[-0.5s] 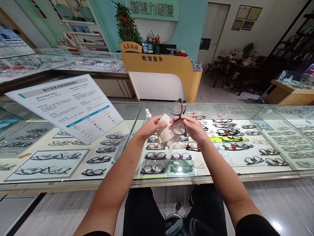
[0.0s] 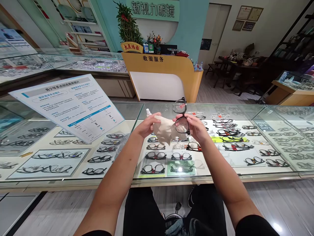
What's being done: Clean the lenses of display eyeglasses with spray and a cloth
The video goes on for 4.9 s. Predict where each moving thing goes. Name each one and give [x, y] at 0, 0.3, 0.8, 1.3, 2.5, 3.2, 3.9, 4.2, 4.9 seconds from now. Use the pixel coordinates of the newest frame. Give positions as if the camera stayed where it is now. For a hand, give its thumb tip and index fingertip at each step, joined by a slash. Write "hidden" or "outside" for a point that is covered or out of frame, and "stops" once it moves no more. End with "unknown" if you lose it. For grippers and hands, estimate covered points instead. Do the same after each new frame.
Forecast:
dark-framed eyeglasses with red tag: [183, 115] [180, 119] [179, 120] [184, 113] [174, 122] stops
beige cleaning cloth: [164, 129] [168, 139] [170, 143] [166, 125] [167, 113] [169, 115] [167, 117] stops
left hand: [163, 121]/[158, 120] [168, 130]/[171, 129] [172, 136]/[174, 135] [166, 118]/[167, 117] [170, 119]/[168, 119] [172, 120]/[172, 108] [172, 117]/[168, 109] [172, 118]/[172, 119] [172, 119]/[169, 119]
right hand: [186, 118]/[177, 118] [184, 122]/[175, 123] [183, 122]/[174, 123] [186, 116]/[179, 116] [171, 124]/[169, 127] [172, 126]/[172, 130] [171, 127]/[166, 131] stops

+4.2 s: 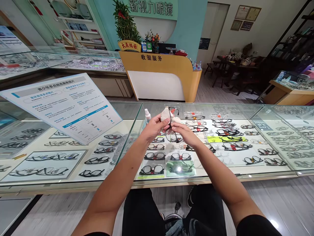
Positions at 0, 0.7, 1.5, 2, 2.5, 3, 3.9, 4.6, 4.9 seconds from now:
beige cleaning cloth: [167, 117] [166, 117] [166, 117] [162, 119] [164, 119] [166, 119] [163, 119] stops
left hand: [171, 118]/[171, 119] [171, 120]/[168, 120] [173, 123]/[167, 123] [172, 118]/[166, 124] unknown
right hand: [170, 128]/[165, 131] [171, 127]/[165, 131] [172, 126]/[167, 132] [170, 130]/[165, 137] [174, 124]/[170, 132] [176, 121]/[172, 128] [171, 126]/[168, 136] stops

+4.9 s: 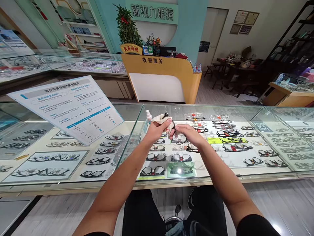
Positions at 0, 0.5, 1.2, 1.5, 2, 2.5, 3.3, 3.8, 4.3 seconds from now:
dark-framed eyeglasses with red tag: [174, 127] [175, 127] [178, 123] [185, 115] [178, 119] [176, 120] [182, 117] stops
beige cleaning cloth: [163, 121] [165, 122] [164, 119] [171, 127] [177, 132] [175, 130] [177, 127] stops
left hand: [173, 120]/[168, 125] [174, 128]/[170, 127] [165, 113]/[166, 116] [173, 120]/[172, 126] [179, 124]/[178, 128] [184, 130]/[178, 128] [186, 131]/[173, 121] [187, 132]/[181, 122] [187, 132]/[180, 130]
right hand: [173, 127]/[171, 137] [175, 127]/[172, 136] [179, 121]/[175, 129] [187, 114]/[180, 119] [179, 119]/[171, 123] [177, 121]/[170, 126] [182, 116]/[176, 119] stops

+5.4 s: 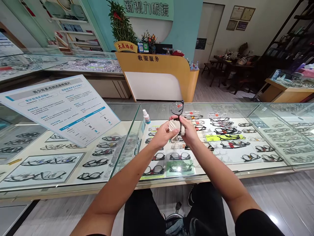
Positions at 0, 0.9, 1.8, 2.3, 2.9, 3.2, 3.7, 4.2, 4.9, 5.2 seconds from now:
left hand: [182, 129]/[179, 124] [175, 120]/[173, 126] [181, 126]/[179, 121] [183, 127]/[179, 120] [182, 126]/[179, 125] [183, 127]/[177, 126] [176, 122]/[175, 122] [176, 122]/[177, 124] [174, 121]/[174, 120] [163, 116]/[168, 124]
right hand: [178, 116]/[173, 117] [176, 118]/[169, 120] [182, 114]/[175, 116] [182, 113]/[176, 115] [180, 115]/[174, 116] [178, 116]/[171, 117] [175, 118]/[167, 121] [178, 116]/[174, 119] [175, 118]/[169, 120] [180, 115]/[173, 116]

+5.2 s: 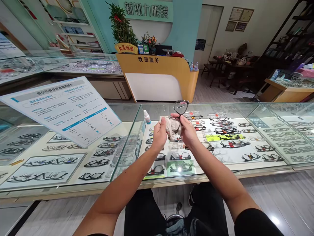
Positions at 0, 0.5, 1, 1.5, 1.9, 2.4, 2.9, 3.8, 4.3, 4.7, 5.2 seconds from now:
dark-framed eyeglasses with red tag: [180, 115] [186, 111] [184, 111] [189, 111] [189, 105] [165, 82] [164, 88] [175, 87] [175, 87] [174, 88] [174, 79]
beige cleaning cloth: [171, 127] [158, 120] [161, 126] stops
left hand: [164, 116]/[169, 124] [156, 112]/[159, 116] [168, 120]/[164, 112] [182, 123]/[171, 91] [182, 117]/[172, 84] [164, 100]/[134, 68] [162, 101]/[134, 77] [169, 99]/[150, 73] [169, 98]/[151, 73] [168, 98]/[151, 74] [166, 97]/[144, 65]
right hand: [180, 115]/[174, 116] [189, 110]/[183, 112] [187, 111]/[180, 115] [189, 108]/[185, 121] [196, 97]/[189, 108] [183, 107]/[193, 70] [181, 102]/[189, 74] [189, 100]/[193, 82] [189, 101]/[192, 81] [189, 101]/[192, 83] [188, 97]/[199, 68]

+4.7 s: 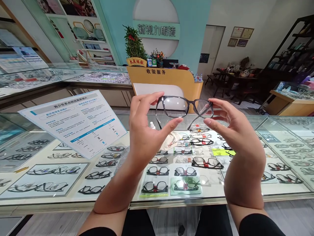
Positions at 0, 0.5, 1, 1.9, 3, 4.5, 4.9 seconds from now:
dark-framed eyeglasses with red tag: [188, 107] [188, 99] [184, 100] [183, 101] [187, 104] [186, 104] [183, 106]
left hand: [182, 118]/[168, 95] [180, 117]/[161, 86] [181, 117]/[154, 83] [181, 117]/[151, 85] [183, 122]/[154, 87] [185, 121]/[154, 85] [182, 128]/[153, 87]
right hand: [203, 120]/[205, 101] [202, 117]/[214, 89] [198, 116]/[212, 91] [206, 113]/[215, 85] [220, 104]/[208, 96] [217, 103]/[210, 97] [214, 103]/[210, 100]

